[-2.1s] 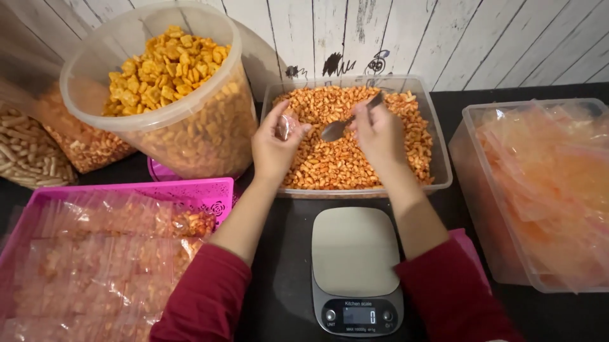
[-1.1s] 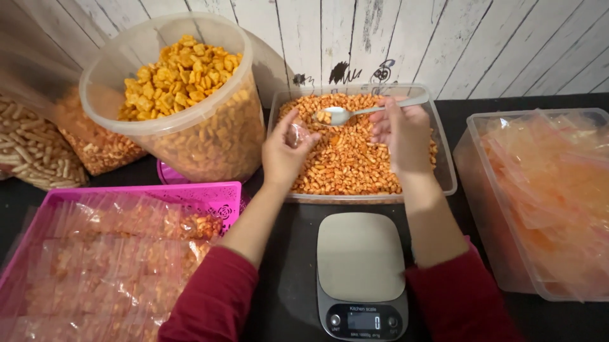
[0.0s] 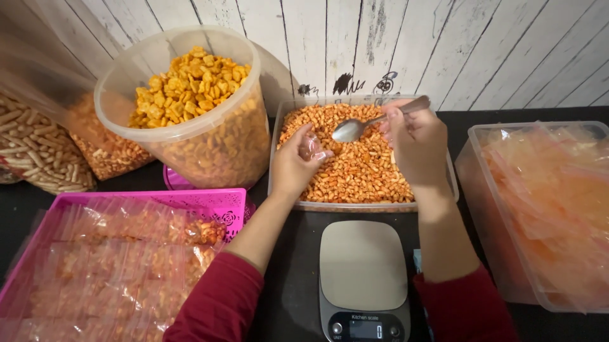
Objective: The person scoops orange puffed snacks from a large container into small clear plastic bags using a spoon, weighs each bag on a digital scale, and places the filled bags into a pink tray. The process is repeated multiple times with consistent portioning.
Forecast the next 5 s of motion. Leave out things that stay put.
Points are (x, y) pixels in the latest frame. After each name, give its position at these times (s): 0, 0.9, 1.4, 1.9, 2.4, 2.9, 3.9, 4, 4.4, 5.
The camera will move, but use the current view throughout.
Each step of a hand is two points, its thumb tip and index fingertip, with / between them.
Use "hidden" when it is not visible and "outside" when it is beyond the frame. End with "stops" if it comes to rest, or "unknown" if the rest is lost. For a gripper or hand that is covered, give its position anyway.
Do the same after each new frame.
metal spoon: (377, 119) (358, 123) (347, 147) (348, 147) (369, 123) (382, 113) (382, 195) stops
small clear zip bag: (311, 147) (310, 152) (302, 145) (298, 144) (309, 149) (311, 153) (361, 270) (364, 282) (362, 269) (362, 269)
left hand: (335, 157)/(311, 126) (338, 153)/(323, 134) (323, 144)/(305, 125) (321, 143)/(301, 125) (335, 152)/(307, 120) (314, 140)/(310, 123) (373, 242)/(374, 244) (362, 252)/(364, 254) (334, 228)/(331, 214) (327, 220)/(328, 212)
right hand: (394, 110)/(386, 110) (373, 116)/(365, 119) (365, 131)/(350, 138) (369, 135)/(354, 140) (402, 107)/(384, 114) (405, 105)/(391, 108) (377, 240)/(375, 228) (378, 252)/(374, 244) (391, 246)/(384, 238) (406, 238)/(398, 231)

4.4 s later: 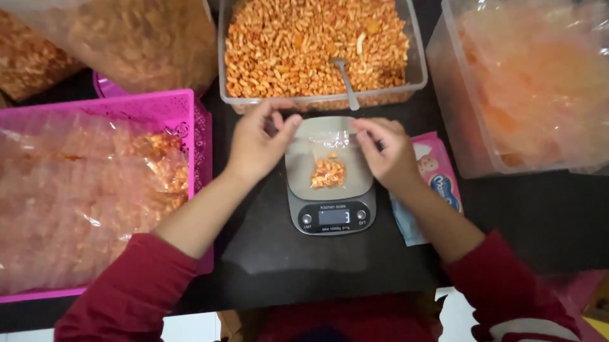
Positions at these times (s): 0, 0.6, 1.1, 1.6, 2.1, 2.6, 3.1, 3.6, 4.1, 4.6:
small clear zip bag: (329, 161) (329, 161) (330, 162) (284, 138) (157, 137) (157, 138) (172, 138) (168, 136) (161, 139) (161, 139)
left hand: (297, 121)/(292, 106) (288, 112)/(289, 104) (329, 154)/(322, 133) (287, 132)/(285, 92) (155, 128)/(147, 129) (139, 141)/(110, 85) (176, 137)/(184, 131) (161, 136)/(162, 133) (275, 55)/(273, 48) (251, 51)/(250, 48)
right hand: (357, 134)/(350, 126) (372, 124)/(364, 118) (378, 127)/(370, 115) (381, 122)/(375, 106) (380, 122)/(375, 110) (380, 122)/(374, 111) (379, 122)/(372, 112) (379, 123)/(372, 114) (376, 122)/(368, 116) (464, 121)/(443, 110)

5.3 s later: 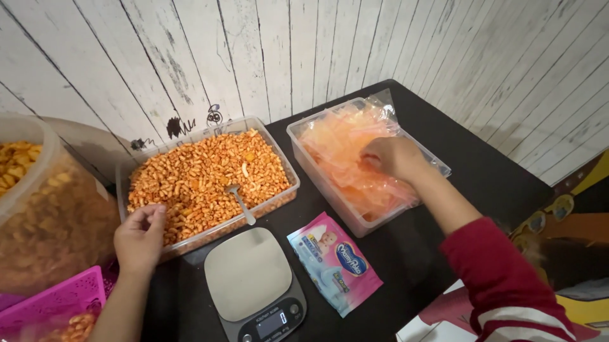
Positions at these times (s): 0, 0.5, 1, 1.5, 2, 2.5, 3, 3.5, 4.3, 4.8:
small clear zip bag: hidden hidden hidden hidden hidden hidden hidden (382, 160) (293, 144) (188, 180)
left hand: (160, 209)/(159, 207) (161, 211)/(160, 207) (161, 211)/(160, 207) (161, 210)/(161, 206) (162, 210)/(162, 207) (162, 212)/(162, 209) (162, 211)/(163, 207) (162, 210)/(162, 206) (155, 197)/(155, 194) (181, 169)/(180, 163)
right hand: (366, 162)/(364, 156) (362, 161)/(362, 157) (370, 171)/(358, 140) (393, 122)/(398, 106) (383, 136)/(378, 134) (371, 156)/(370, 153) (380, 173)/(379, 167) (384, 167)/(376, 165) (303, 154)/(298, 134) (185, 162)/(175, 131)

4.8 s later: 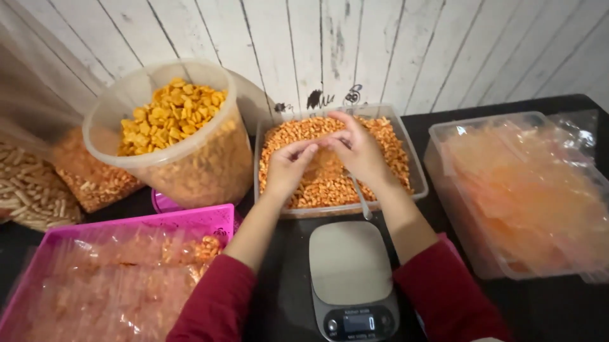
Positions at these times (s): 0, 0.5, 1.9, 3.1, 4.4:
metal spoon: (360, 193) (360, 193) (360, 193) (373, 154) (339, 136)
small clear zip bag: (323, 158) (321, 160) (319, 161) (294, 148) (307, 158)
left hand: (318, 144)/(318, 139) (323, 160)/(313, 158) (330, 174)/(324, 144) (312, 152)/(295, 132) (329, 169)/(313, 139)
right hand: (328, 140)/(329, 108) (328, 148)/(327, 124) (336, 161)/(317, 157) (376, 124)/(378, 143) (354, 121)/(345, 127)

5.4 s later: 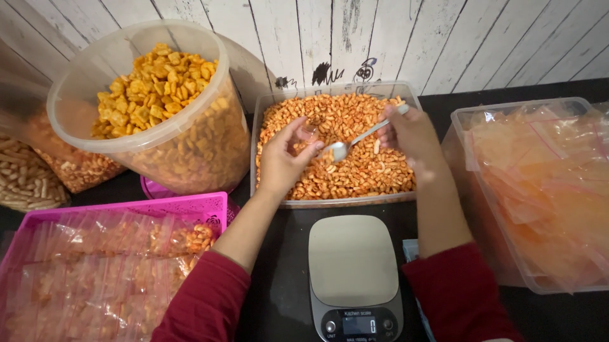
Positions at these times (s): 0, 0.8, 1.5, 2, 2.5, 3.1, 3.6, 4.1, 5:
metal spoon: (366, 134) (371, 107) (328, 150) (360, 124) (359, 116) (386, 99) (356, 129) (351, 135) (371, 129)
small clear zip bag: (303, 143) (303, 139) (294, 134) (296, 134) (311, 142) (296, 137) stops
left hand: (329, 147)/(310, 119) (330, 148)/(307, 116) (317, 137)/(295, 111) (318, 139)/(294, 110) (335, 155)/(313, 118) (316, 137)/(298, 112) stops
right hand: (388, 107)/(381, 119) (406, 79)/(391, 95) (346, 124)/(340, 134) (387, 99)/(376, 112) (379, 89)/(372, 102) (420, 79)/(404, 92) (369, 109)/(367, 115) (376, 116)/(368, 122) (395, 107)/(386, 115)

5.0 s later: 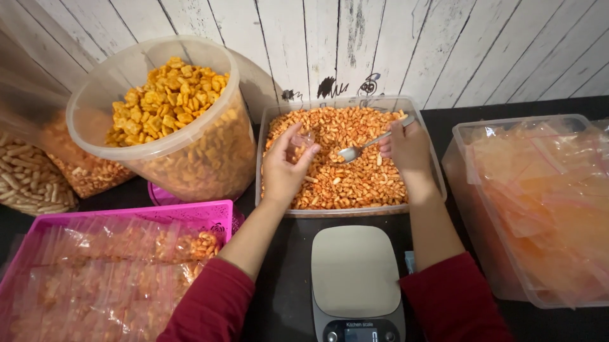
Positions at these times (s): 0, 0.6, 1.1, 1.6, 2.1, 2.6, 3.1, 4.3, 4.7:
metal spoon: (375, 142) (378, 119) (341, 139) (375, 144) (368, 203) stops
small clear zip bag: (301, 145) (310, 150) (310, 150) (304, 157) (335, 212) (357, 271) stops
left hand: (320, 148)/(301, 123) (332, 159)/(312, 128) (331, 156)/(313, 125) (296, 133)/(309, 129) (352, 180)/(352, 178) (330, 253)/(327, 236) (314, 231)/(313, 221) (314, 231)/(315, 222) (348, 245)/(346, 228)
right hand: (398, 121)/(389, 128) (414, 100)/(402, 107) (355, 131)/(348, 131) (371, 144)/(361, 135) (361, 235)/(364, 200) (373, 248)/(367, 241) (402, 233)/(397, 227) (410, 232)/(405, 226) (408, 227)/(405, 223)

